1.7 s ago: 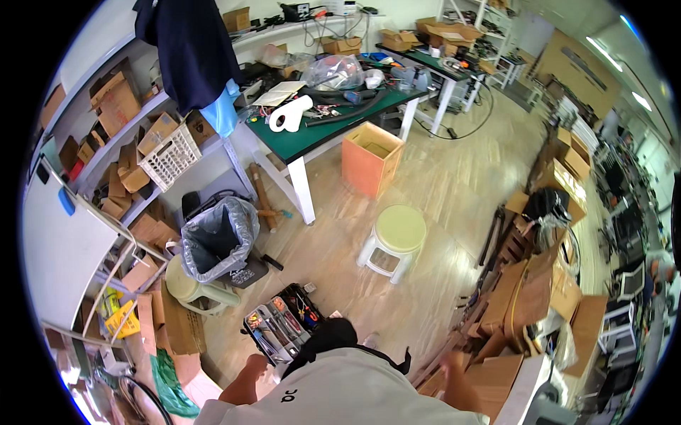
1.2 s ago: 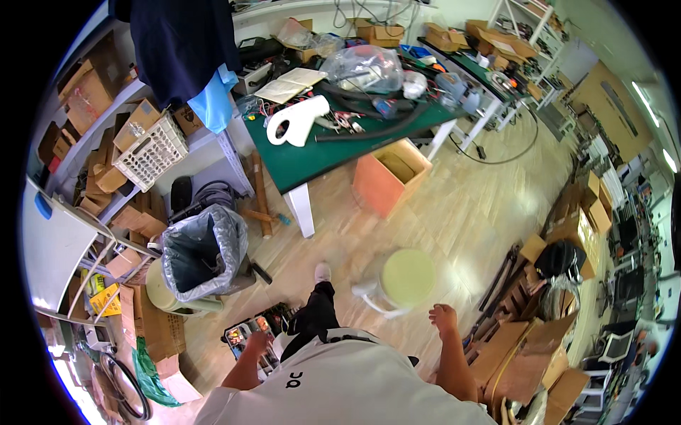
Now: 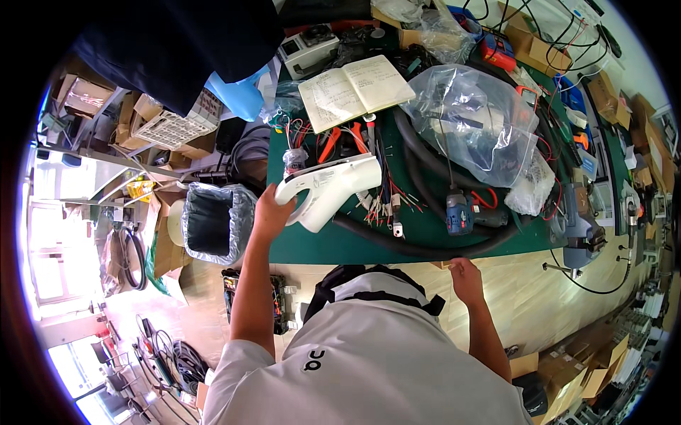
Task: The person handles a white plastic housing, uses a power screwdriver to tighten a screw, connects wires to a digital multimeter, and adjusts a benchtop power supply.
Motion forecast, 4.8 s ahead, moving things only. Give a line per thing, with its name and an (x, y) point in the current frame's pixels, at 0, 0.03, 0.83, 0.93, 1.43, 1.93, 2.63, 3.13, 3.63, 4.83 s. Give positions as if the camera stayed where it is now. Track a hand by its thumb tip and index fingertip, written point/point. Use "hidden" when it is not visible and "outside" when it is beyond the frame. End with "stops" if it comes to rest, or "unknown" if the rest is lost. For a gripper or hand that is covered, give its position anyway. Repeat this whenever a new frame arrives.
white plastic housing with wires: (330, 188) (327, 187) (357, 224) (360, 226) (361, 216) (362, 217) (361, 217) (360, 225) (360, 229) (388, 229)
left hand: (293, 197)/(282, 191) (290, 199)/(280, 194) (291, 231)/(280, 221) (293, 231)/(284, 219) (299, 223)/(292, 206) (300, 219)/(295, 195) (297, 217)/(293, 196) (295, 218)/(286, 206) (295, 219)/(285, 207) (323, 212)/(314, 202)
right hand: (455, 265)/(455, 260) (455, 261)/(454, 257) (447, 183)/(417, 171) (457, 184)/(428, 173) (465, 183)/(441, 173) (465, 184)/(451, 181) (465, 195)/(452, 192) (454, 203)/(444, 199) (453, 199)/(435, 202) (492, 212)/(482, 208)

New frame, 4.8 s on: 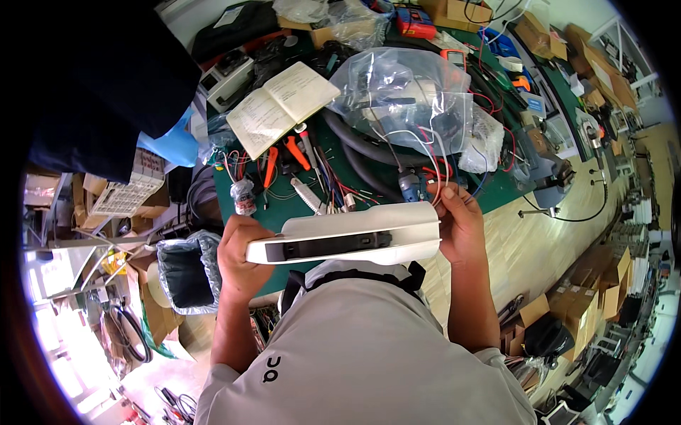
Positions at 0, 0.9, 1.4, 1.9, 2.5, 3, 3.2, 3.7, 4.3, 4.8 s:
white plastic housing with wires: (346, 238) (347, 239) (349, 250) (342, 244) (361, 224) (391, 217) (395, 223) (403, 238) (408, 239) (410, 238)
left hand: (279, 240)/(267, 235) (273, 244)/(264, 237) (274, 249)/(263, 242) (270, 252)/(257, 241) (293, 244)/(283, 236) (331, 247)/(315, 228) (343, 266)/(323, 234) (345, 277)/(341, 272) (353, 275)/(351, 275) (369, 271)/(349, 274)
right hand: (446, 189)/(435, 188) (443, 194)/(434, 194) (435, 207)/(431, 209) (437, 215)/(436, 219) (458, 216)/(449, 217) (486, 207)/(474, 196) (495, 215)/(480, 196) (488, 221)/(474, 207) (489, 222)/(478, 213) (486, 224)/(473, 220)

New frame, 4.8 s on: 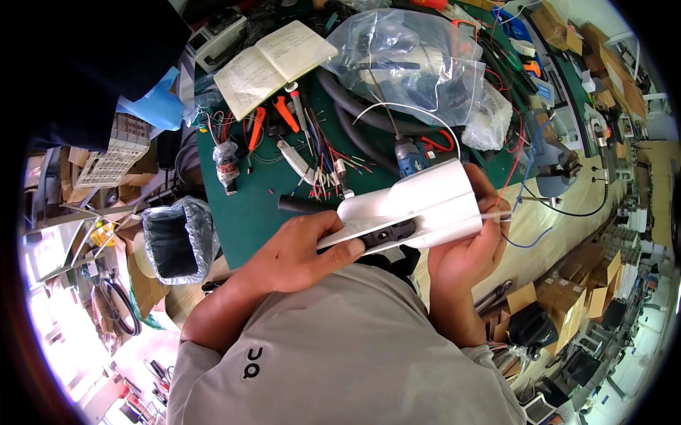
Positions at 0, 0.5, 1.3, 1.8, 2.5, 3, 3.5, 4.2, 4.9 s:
white plastic housing with wires: (404, 212) (409, 211) (389, 205) (367, 197) (335, 189) (331, 188) (329, 190) (336, 209) (343, 165)
left hand: (354, 249)/(332, 249) (361, 242)/(334, 249) (342, 240)/(319, 246) (325, 231)/(303, 241) (296, 223)/(282, 237) (290, 225)/(275, 237) (289, 232)/(272, 236) (298, 242)/(273, 218) (304, 184)/(294, 156)
right hand: (493, 205)/(478, 198) (497, 210)/(482, 202) (492, 174)/(478, 169) (466, 173)/(455, 165) (522, 175)/(510, 152) unknown

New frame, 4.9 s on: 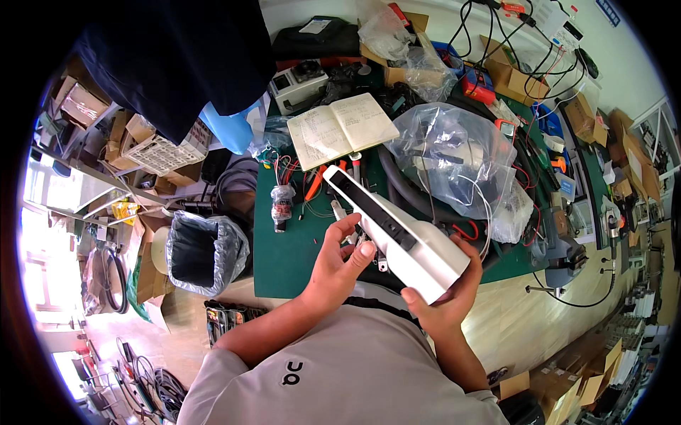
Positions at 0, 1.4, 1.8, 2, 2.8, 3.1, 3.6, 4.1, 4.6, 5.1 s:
white plastic housing with wires: (399, 237) (281, 225) (283, 215) (290, 202) (302, 195) (301, 196) (291, 201) (289, 203) (287, 202) (295, 204)
blue cordless power screwdriver: hidden (449, 246) (551, 273) (540, 304) (487, 317) (479, 323) (453, 353) (445, 361) (445, 361) (437, 361)
left hand: (366, 244)/(355, 218) (231, 194)/(249, 189) (233, 177)/(251, 176) (243, 162)/(260, 161) (263, 155)/(279, 156) (264, 160)/(277, 160) (260, 165)/(273, 162) (257, 171)/(269, 167) (255, 171)/(268, 165) (263, 170)/(277, 163)
right hand: (400, 294)/(458, 239) (465, 255)/(462, 226) (526, 295)/(536, 234) (513, 327)/(523, 258) (452, 339)/(451, 307) (454, 323)/(442, 299) (425, 350)/(424, 312) (415, 367)/(417, 317) (416, 365)/(418, 317) (416, 355)/(413, 314)

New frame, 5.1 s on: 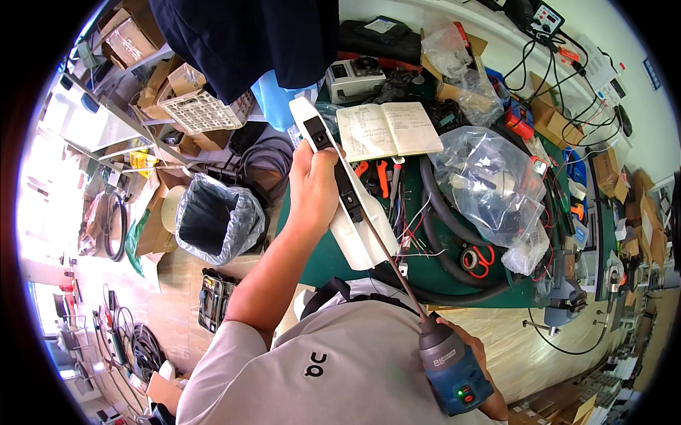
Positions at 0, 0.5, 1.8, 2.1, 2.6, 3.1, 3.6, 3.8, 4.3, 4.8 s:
white plastic housing with wires: (349, 191) (345, 190) (345, 190) (326, 176) (343, 181) stops
blue cordless power screwdriver: (453, 367) (453, 371) (448, 370) (463, 380) (456, 376) (451, 380) stops
left hand: (326, 150)/(339, 147) (321, 154)/(335, 147) (325, 153)/(338, 148) (299, 133)/(312, 134) (318, 140)/(331, 140) (310, 135)/(326, 135) (312, 138)/(328, 137) (312, 139)/(328, 136) (315, 143)/(329, 132) (317, 142)/(330, 139)
right hand: (428, 360)/(433, 320) (430, 363)/(435, 322) (423, 365)/(432, 323) (446, 367)/(449, 331) (435, 367)/(439, 328) (434, 377)/(434, 333) stops

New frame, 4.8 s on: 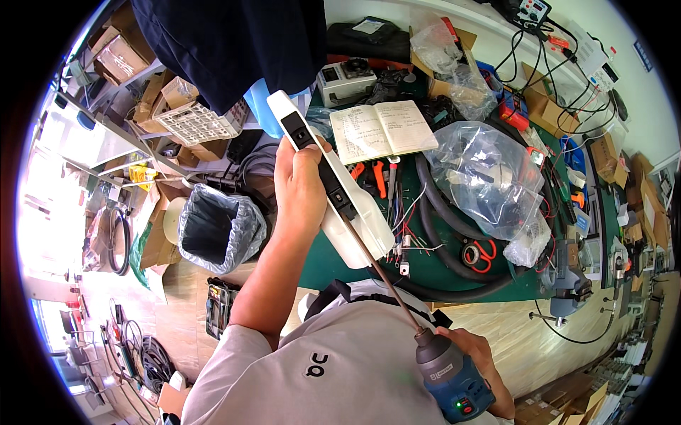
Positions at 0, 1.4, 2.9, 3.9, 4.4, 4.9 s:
white plastic housing with wires: (335, 185) (317, 179) (400, 209) (455, 317) (500, 355) (516, 358)
blue cordless power screwdriver: (452, 375) (482, 367) (462, 263) stops
left hand: (308, 148)/(321, 144) (280, 136)/(298, 136) (365, 190)/(380, 167) (377, 299)/(377, 280) (444, 366)/(461, 346) (478, 375)/(492, 364)
right hand: (436, 374)/(434, 328) (463, 350)/(474, 316) (446, 279)/(445, 231) (502, 363)/(498, 335) (542, 374)/(529, 344) (574, 348)/(576, 342)

